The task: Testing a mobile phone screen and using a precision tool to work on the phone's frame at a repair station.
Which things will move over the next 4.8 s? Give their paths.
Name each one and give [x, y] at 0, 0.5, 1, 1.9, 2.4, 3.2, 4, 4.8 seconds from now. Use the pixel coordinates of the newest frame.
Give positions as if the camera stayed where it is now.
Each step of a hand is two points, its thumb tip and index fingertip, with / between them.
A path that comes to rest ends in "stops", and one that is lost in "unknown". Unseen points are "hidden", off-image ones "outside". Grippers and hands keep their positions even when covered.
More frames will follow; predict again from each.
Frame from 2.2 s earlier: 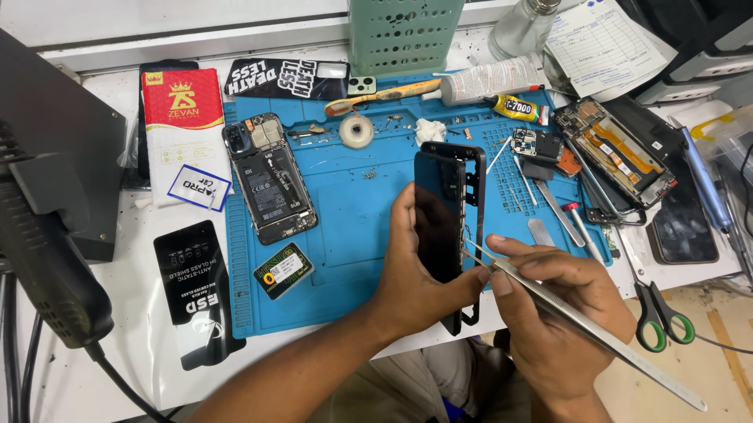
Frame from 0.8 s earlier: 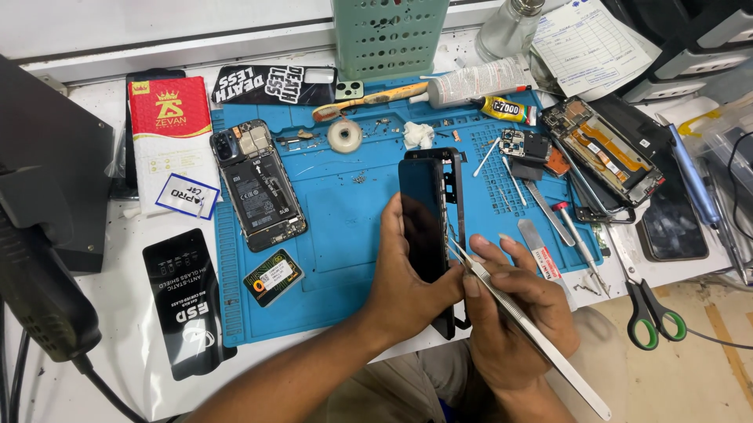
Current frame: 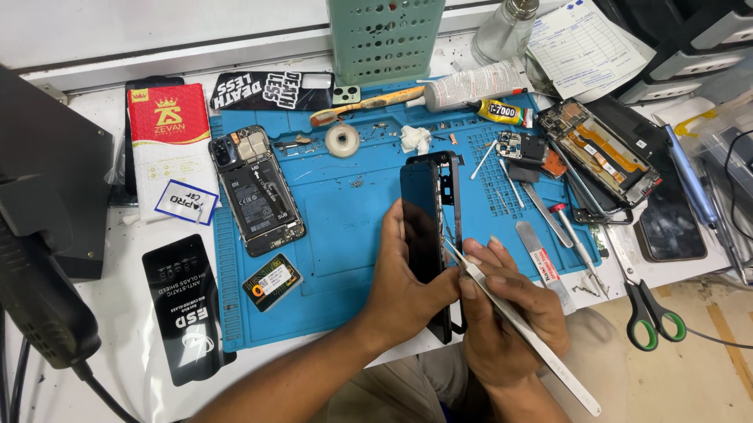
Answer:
long silver tweezers: [520, 325] [535, 321] [522, 317] [521, 325] [525, 325] [527, 317] stops
left hand: [467, 265]/[423, 203] [469, 266]/[413, 197] [467, 262]/[432, 206] [471, 267]/[439, 220] [471, 268]/[434, 207] [474, 271]/[442, 219] stops
right hand: [470, 280]/[493, 289] [474, 275]/[494, 280] [468, 273]/[486, 275] [474, 279]/[492, 283] [477, 279]/[494, 285] [477, 274]/[496, 279] stops

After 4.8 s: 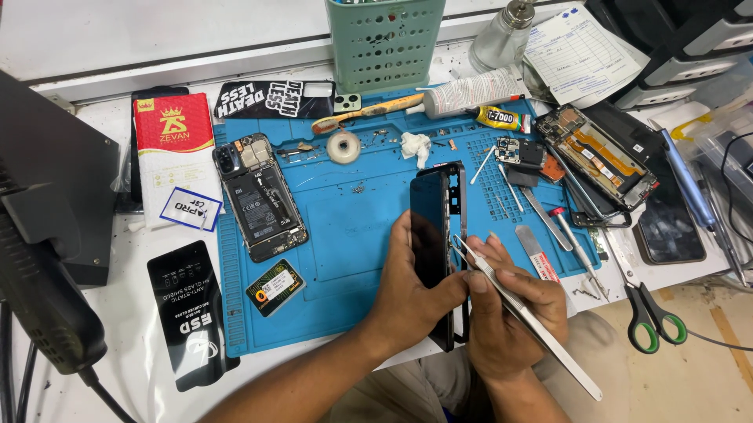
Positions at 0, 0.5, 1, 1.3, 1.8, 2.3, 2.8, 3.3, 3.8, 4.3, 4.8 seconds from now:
black phone with loose frame: [437, 251] [436, 251] [436, 250] [436, 251] [438, 251] [439, 252] [441, 252] [445, 256] [454, 262] stops
long silver tweezers: [527, 316] [526, 316] [533, 315] [533, 312] [532, 310] [533, 308] [539, 307] [580, 322] [564, 292] [552, 297] [547, 289]
left hand: [477, 274]/[443, 221] [475, 271]/[442, 224] [470, 270]/[434, 211] [471, 270]/[439, 218] [474, 272]/[441, 218] [474, 274]/[438, 214] [474, 276]/[436, 212] [481, 279]/[431, 208] [491, 287]/[452, 216] stops
right hand: [477, 277]/[498, 279] [477, 276]/[500, 277] [486, 275]/[508, 280] [484, 275]/[507, 280] [483, 274]/[507, 278] [488, 274]/[513, 277] [495, 270]/[516, 271] [537, 265]/[538, 265] [480, 258]/[510, 231] [481, 246]/[506, 229] [479, 250]/[499, 229]

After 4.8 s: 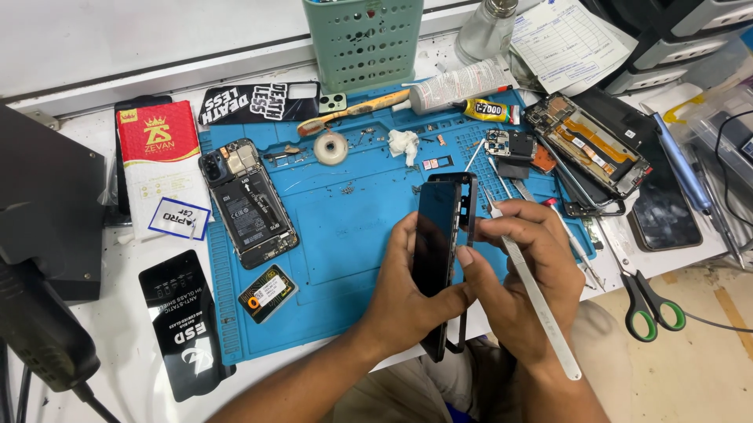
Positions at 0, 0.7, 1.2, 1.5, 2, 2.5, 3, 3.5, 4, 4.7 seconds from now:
black phone with loose frame: [442, 262] [448, 262] [436, 250] [436, 251] [439, 257] [429, 253] [436, 251] [440, 238] [434, 254] [446, 261]
long silver tweezers: [533, 286] [553, 273] [725, 274] [557, 269] [505, 243] [512, 258] stops
blue electric precision pen tool: hidden hidden hidden hidden hidden hidden hidden hidden outside [649, 263]
left hand: [475, 281]/[436, 213] [470, 285]/[449, 236] [453, 267]/[427, 212] [452, 271]/[425, 210] [457, 276]/[431, 211] [448, 269]/[436, 214] [453, 256]/[443, 208] [456, 246]/[444, 205] [452, 265]/[446, 218] [458, 291]/[449, 225]
right hand: [464, 248]/[484, 226] [490, 250]/[499, 218] [672, 252]/[659, 245] [534, 277]/[574, 302] [493, 258]/[519, 231] outside outside unknown

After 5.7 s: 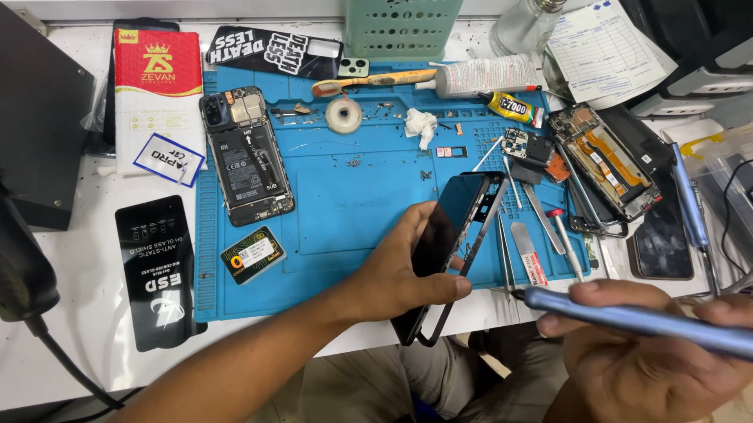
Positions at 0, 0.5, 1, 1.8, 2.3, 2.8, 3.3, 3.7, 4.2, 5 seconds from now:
blue electric precision pen tool: [653, 324] [641, 285] [619, 266] [649, 232] [649, 238] [627, 273] [618, 270] [616, 270] [610, 273] [611, 266]
left hand: [464, 286]/[451, 219] [471, 280]/[456, 228] [471, 279]/[453, 236] [470, 280]/[460, 228] [469, 279]/[458, 228] [472, 278]/[452, 240] [472, 281]/[454, 237] [472, 279]/[455, 237] [471, 276]/[453, 229] [469, 275]/[453, 226]
right hand: [579, 281]/[651, 292] [591, 291]/[619, 260] [562, 265]/[585, 245] [591, 258]/[584, 224] [599, 267]/[594, 232] [558, 270]/[579, 256] [550, 267]/[569, 250] [545, 269]/[566, 251] [516, 264]/[525, 246] [510, 254]/[529, 243]

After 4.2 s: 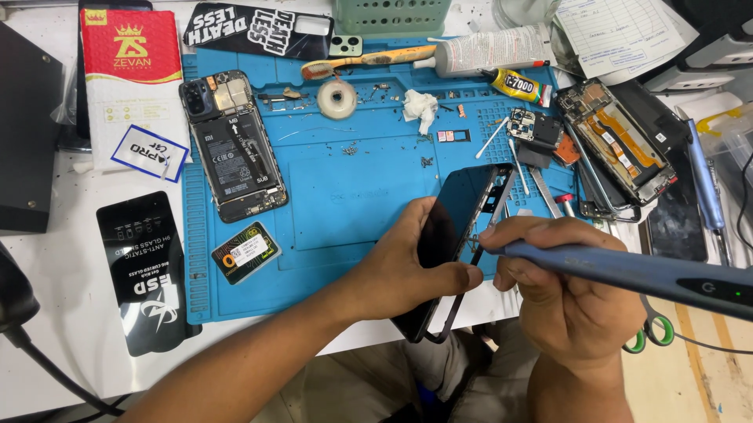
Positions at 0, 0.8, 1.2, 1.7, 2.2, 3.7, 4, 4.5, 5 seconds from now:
blue electric precision pen tool: [633, 271] [634, 262] [633, 258] [640, 252] [638, 254] [634, 233] [638, 237] stops
right hand: [527, 262]/[537, 241] [520, 249]/[541, 237] [519, 249]/[538, 233] [519, 244]/[533, 227] [519, 245]/[535, 229] [528, 235]/[539, 220] stops

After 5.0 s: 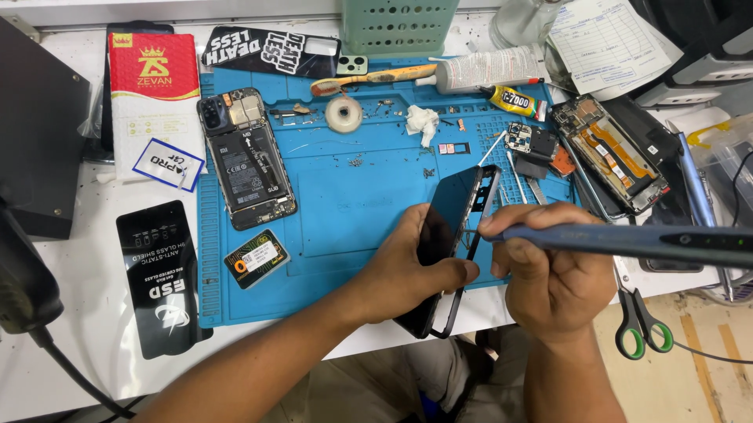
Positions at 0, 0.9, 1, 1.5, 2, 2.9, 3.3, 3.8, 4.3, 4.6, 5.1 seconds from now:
black phone with loose frame: [449, 248] [450, 248] [449, 249] [447, 247] [451, 254] [453, 256] [454, 256] stops
blue electric precision pen tool: [627, 241] [626, 251] [628, 249] [632, 252] [612, 324] [593, 322] [597, 322] [602, 328] stops
left hand: [474, 268]/[449, 234] [474, 268]/[446, 237] [475, 270]/[450, 234] [473, 267]/[447, 236] [468, 277]/[453, 215] [466, 279]/[455, 217] [467, 279]/[447, 211] [468, 282]/[446, 211] stops
right hand: [524, 237]/[536, 224] [521, 245]/[532, 232] [522, 245]/[533, 231] [543, 241]/[558, 233] [546, 294]/[561, 286] [530, 286]/[544, 284] [532, 286]/[547, 286] [530, 290]/[550, 291] [532, 289]/[552, 290] stops

